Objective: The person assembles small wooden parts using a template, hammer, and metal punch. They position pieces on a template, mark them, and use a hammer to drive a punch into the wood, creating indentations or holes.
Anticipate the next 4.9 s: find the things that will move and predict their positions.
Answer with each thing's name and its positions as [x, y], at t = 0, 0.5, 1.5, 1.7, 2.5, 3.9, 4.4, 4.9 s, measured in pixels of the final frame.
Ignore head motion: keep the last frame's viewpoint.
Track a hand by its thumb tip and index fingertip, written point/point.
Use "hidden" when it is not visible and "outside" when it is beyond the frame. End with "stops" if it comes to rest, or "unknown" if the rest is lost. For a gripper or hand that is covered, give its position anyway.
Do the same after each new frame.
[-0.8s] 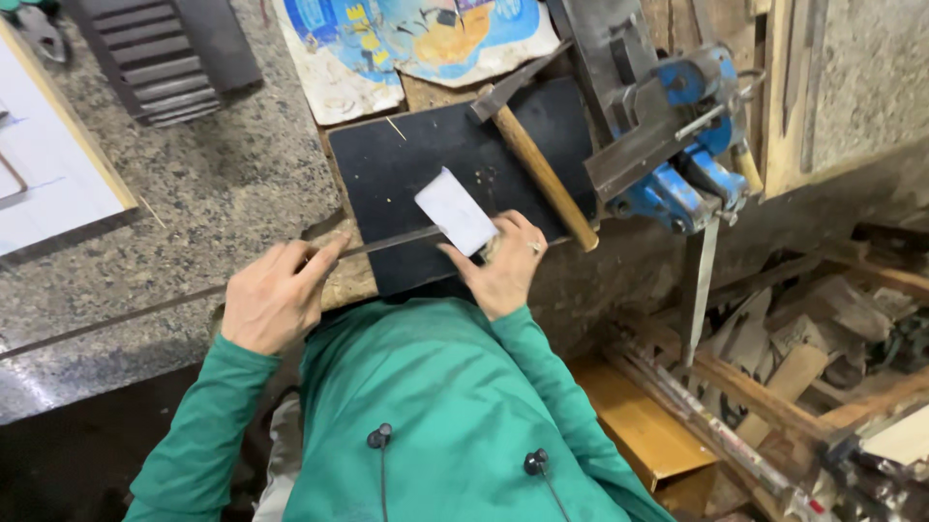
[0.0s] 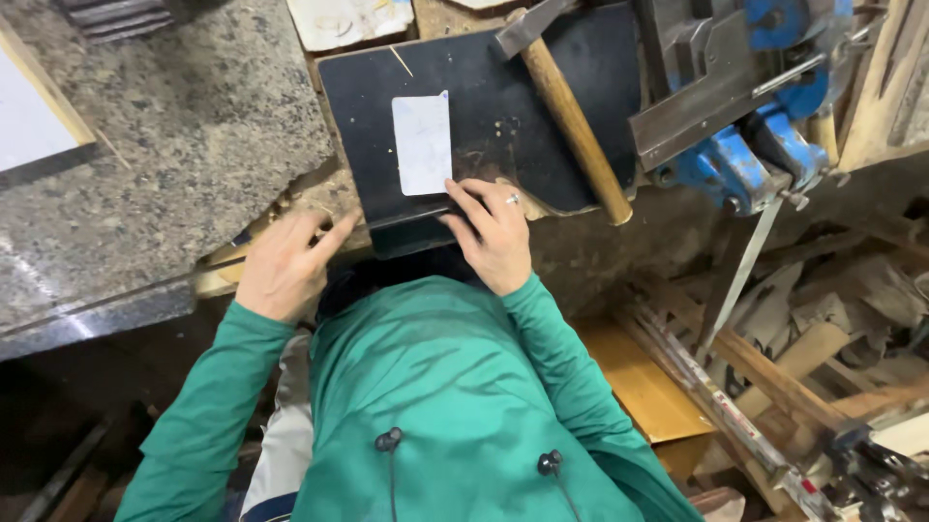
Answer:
long thin metal strip: [399, 220] [402, 211] [247, 227] [245, 228] [42, 48] outside outside [287, 255]
wooden-handled hammer: [563, 110] [563, 110] [563, 110] [563, 110] [525, 90] outside [367, 57] [540, 157]
left hand: [316, 253]/[354, 214] [330, 240]/[360, 200] [427, 207]/[451, 130] [429, 206]/[445, 148] [27, 56]/[53, 51] outside outside/[67, 16] [271, 266]/[281, 273]
right hand: [446, 218]/[452, 182] [457, 207]/[462, 177] [465, 199]/[482, 173] [467, 197]/[468, 187] [500, 112]/[524, 75] [192, 65]/outside [339, 123]/[342, 18] [392, 261]/[353, 227]

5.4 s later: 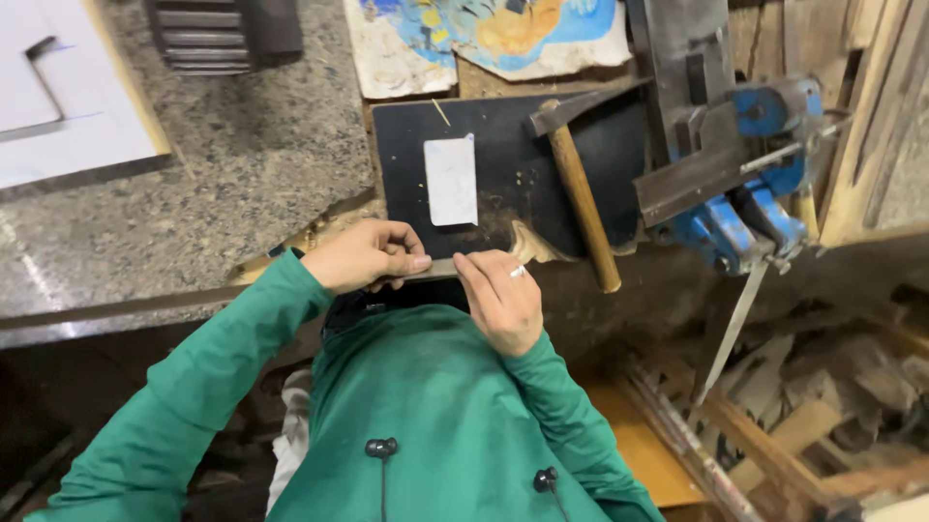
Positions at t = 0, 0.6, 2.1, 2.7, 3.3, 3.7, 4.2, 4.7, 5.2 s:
long thin metal strip: [436, 268] [326, 242] [185, 214] outside outside outside outside outside [203, 162]
wooden-handled hammer: [575, 181] [575, 181] [575, 181] [489, 139] [356, 37] outside outside outside [457, 174]
left hand: [428, 262]/[419, 266] [435, 235]/[442, 219] [402, 177]/[398, 152] outside outside outside outside outside [165, 166]/[149, 157]
right hand: [465, 273]/[462, 255] [492, 227]/[501, 217] [522, 196]/[557, 158] [481, 160]/[484, 131] [359, 92]/[385, 18] outside outside [299, 66]/outside [448, 210]/[467, 160]

